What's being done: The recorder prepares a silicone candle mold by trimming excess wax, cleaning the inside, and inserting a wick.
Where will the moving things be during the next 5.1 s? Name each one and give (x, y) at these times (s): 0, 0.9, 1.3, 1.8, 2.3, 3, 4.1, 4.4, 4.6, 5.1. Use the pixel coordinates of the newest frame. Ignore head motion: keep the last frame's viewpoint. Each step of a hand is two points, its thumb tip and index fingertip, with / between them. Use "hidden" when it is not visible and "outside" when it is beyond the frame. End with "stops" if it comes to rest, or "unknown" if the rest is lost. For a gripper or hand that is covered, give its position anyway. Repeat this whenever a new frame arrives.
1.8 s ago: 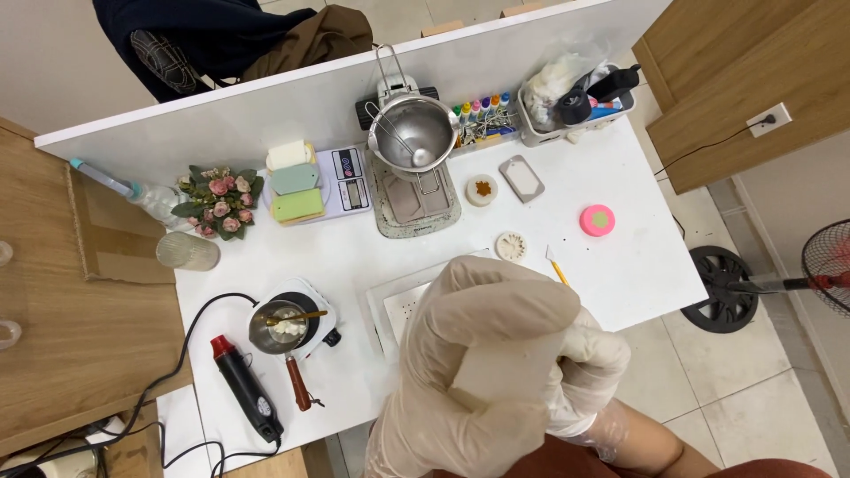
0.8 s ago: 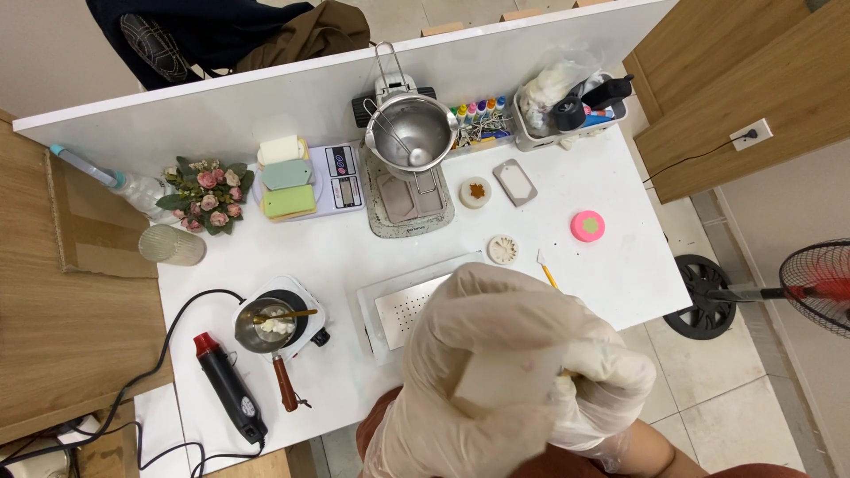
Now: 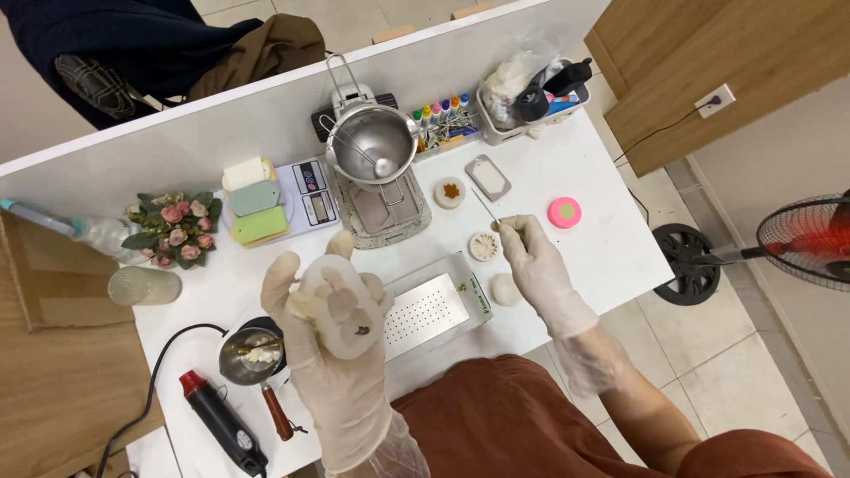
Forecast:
translucent white silicone mold: (340, 307) (396, 304) (411, 287) (422, 297) (415, 301) (389, 310) (390, 315) (388, 313) (389, 313) (378, 312)
left hand: (292, 300)/(289, 261) (350, 285)/(388, 253) (382, 280)/(405, 261) (397, 295)/(408, 275) (423, 326)/(405, 288) (419, 322)/(381, 315) (408, 322)/(366, 304) (364, 299)/(367, 284) (373, 302)/(383, 287) (350, 311)/(352, 306)
right hand: (503, 233)/(498, 232) (459, 128)/(453, 121) (434, 131)/(426, 117) (434, 320)/(409, 268) (435, 312)/(407, 278) (407, 304)/(390, 276) (368, 296)/(381, 288) (385, 286)/(394, 275) (388, 307)/(394, 291) (373, 306)/(374, 293)

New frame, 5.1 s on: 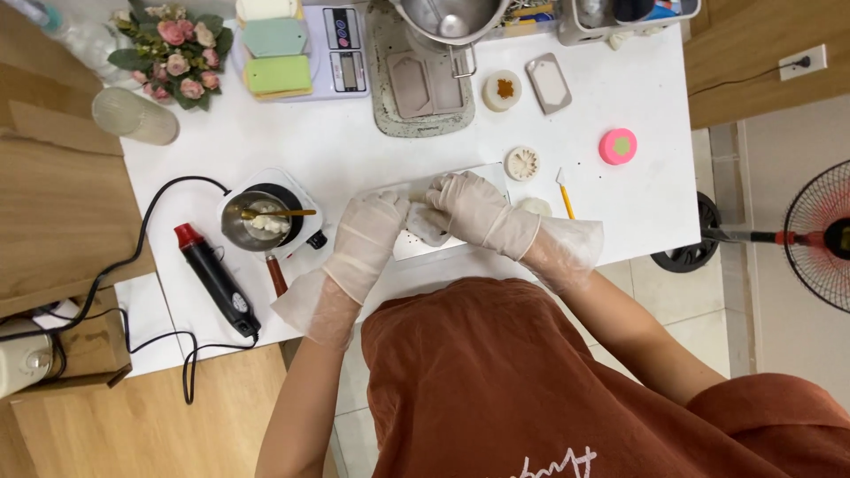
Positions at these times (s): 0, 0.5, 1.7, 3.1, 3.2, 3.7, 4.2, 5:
translucent white silicone mold: (426, 223) (415, 219) (432, 213) (432, 212) (432, 211) (432, 211) (439, 209) (455, 207)
left hand: (395, 215)/(398, 210) (397, 217)/(400, 214) (423, 229)/(415, 231) (426, 222)/(406, 219) (420, 222)/(404, 220) (422, 229)/(412, 222) (418, 225)/(410, 219) (445, 212)/(444, 203)
right hand: (424, 215)/(424, 201) (412, 253)/(419, 183) (443, 240)/(418, 189) (440, 238)/(415, 186) (440, 237)/(416, 186) (441, 237)/(417, 186) (483, 208)/(480, 181) (479, 212)/(473, 195)

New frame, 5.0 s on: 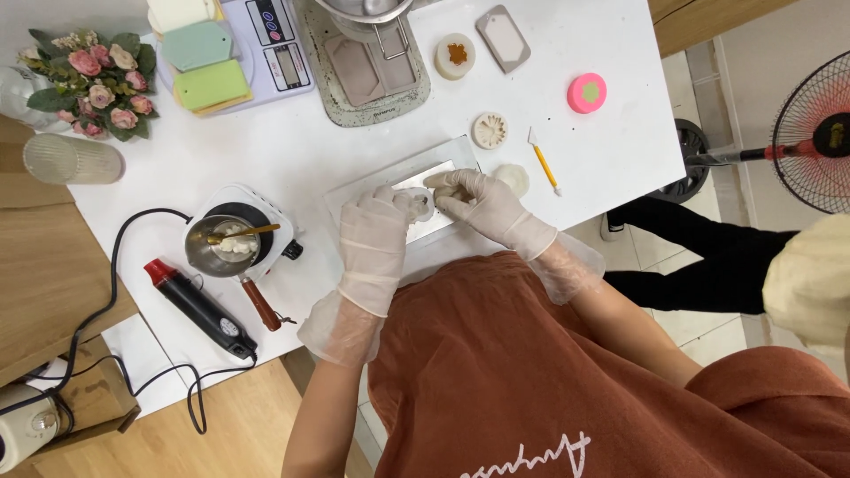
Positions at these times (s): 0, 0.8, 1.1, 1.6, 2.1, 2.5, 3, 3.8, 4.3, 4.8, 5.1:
translucent white silicone mold: (414, 204) (414, 205) (414, 205) (413, 208) (404, 217) (396, 208) stops
left hand: (404, 212)/(401, 203) (416, 212)/(405, 205) (416, 213)/(406, 208) (419, 219)/(395, 203) (413, 253)/(379, 227) (402, 243)/(383, 201) (406, 236)/(391, 205) (409, 238)/(396, 219) (409, 231)/(396, 221) (409, 234)/(398, 207) (407, 233)/(398, 214)
right hand: (440, 207)/(433, 188) (438, 206)/(427, 187) (436, 207)/(427, 189) (436, 206)/(425, 185) (429, 214)/(412, 196) (429, 230)/(417, 205) (423, 232)/(421, 219) (423, 234)/(411, 222) (427, 226)/(415, 212) (425, 224)/(419, 212) (436, 210)/(428, 199)

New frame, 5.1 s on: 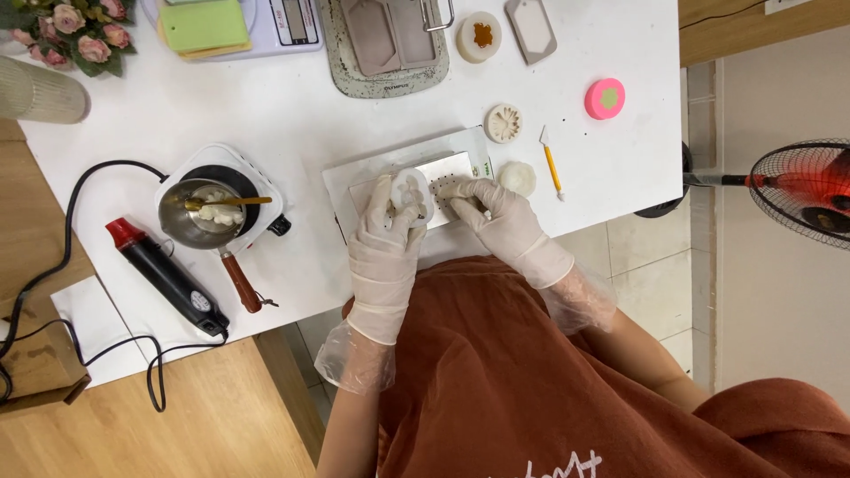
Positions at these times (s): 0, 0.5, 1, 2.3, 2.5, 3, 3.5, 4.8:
translucent white silicone mold: (410, 195) (407, 193) (406, 204) (414, 213) (412, 214) (426, 219) (426, 219) (415, 192)
left hand: (419, 227)/(412, 207) (420, 228)/(410, 191) (418, 227)/(410, 200) (430, 248)/(416, 218) (436, 258)/(408, 226) (433, 257)/(400, 241) (429, 266)/(395, 253) (407, 191)/(397, 177)
right hand: (452, 206)/(444, 194) (450, 196)/(442, 189) (436, 201)/(434, 196) (444, 172)/(433, 166) (450, 169)/(438, 165) (402, 189)/(410, 181) (404, 182)/(402, 184) (430, 200)/(415, 174)

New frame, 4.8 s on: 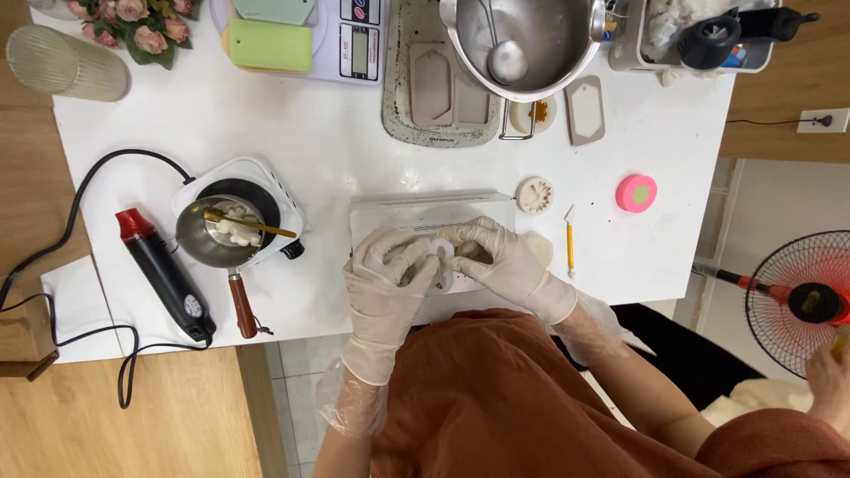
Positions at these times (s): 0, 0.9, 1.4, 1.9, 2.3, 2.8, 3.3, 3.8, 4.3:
translucent white silicone mold: (440, 262) (438, 268) (444, 274) (440, 321) stops
gold stirring spoon: (254, 224) (254, 224) (254, 224) (254, 224) (254, 224) (254, 224) (281, 237) (269, 249) (295, 268)
left hand: (432, 261)/(426, 247) (443, 268)/(428, 243) (449, 270)/(428, 244) (424, 289)/(390, 257) outside outside (235, 339)/(242, 325) (282, 325)/(315, 330) (279, 315)/(301, 329)
right hand: (451, 268)/(441, 238) (449, 271)/(441, 237) (453, 269)/(439, 241) (475, 266)/(463, 233) (501, 261)/(490, 228) (382, 339)/(369, 298) (278, 284)/(306, 229) (234, 270)/(236, 262) (285, 300)/(287, 290)

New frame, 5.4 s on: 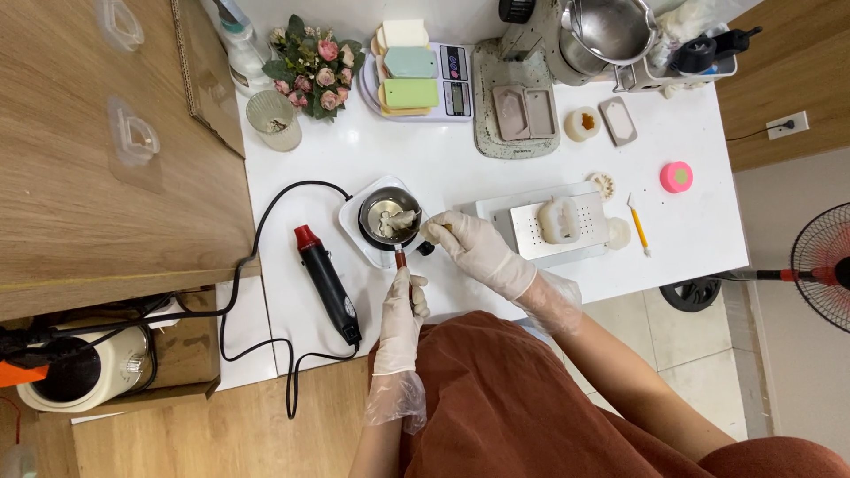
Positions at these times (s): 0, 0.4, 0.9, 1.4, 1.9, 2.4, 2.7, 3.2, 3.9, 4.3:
translucent white silicone mold: (558, 220) (558, 220) (558, 220) (558, 220) (558, 220) (558, 220) (566, 206) (571, 206) (602, 195) (600, 149)
gold stirring spoon: (417, 222) (411, 217) (406, 211) (403, 213) (405, 200) (405, 209) stops
left hand: (401, 271)/(421, 284) (400, 270)/(419, 283) (399, 269)/(418, 282) (400, 269)/(417, 282) (396, 267)/(414, 280) (389, 268)/(406, 278) (390, 267)/(407, 278) (399, 263)/(415, 276) (396, 259)/(412, 273) (388, 258)/(405, 271)
right hand: (433, 232)/(429, 230) (424, 216)/(425, 211) (420, 207)/(417, 204) (415, 211)/(414, 207) (425, 200)/(418, 192) (495, 251)/(537, 199) (537, 223)/(623, 188) (549, 209)/(612, 185) (579, 198)/(644, 179) (584, 133)/(603, 110)

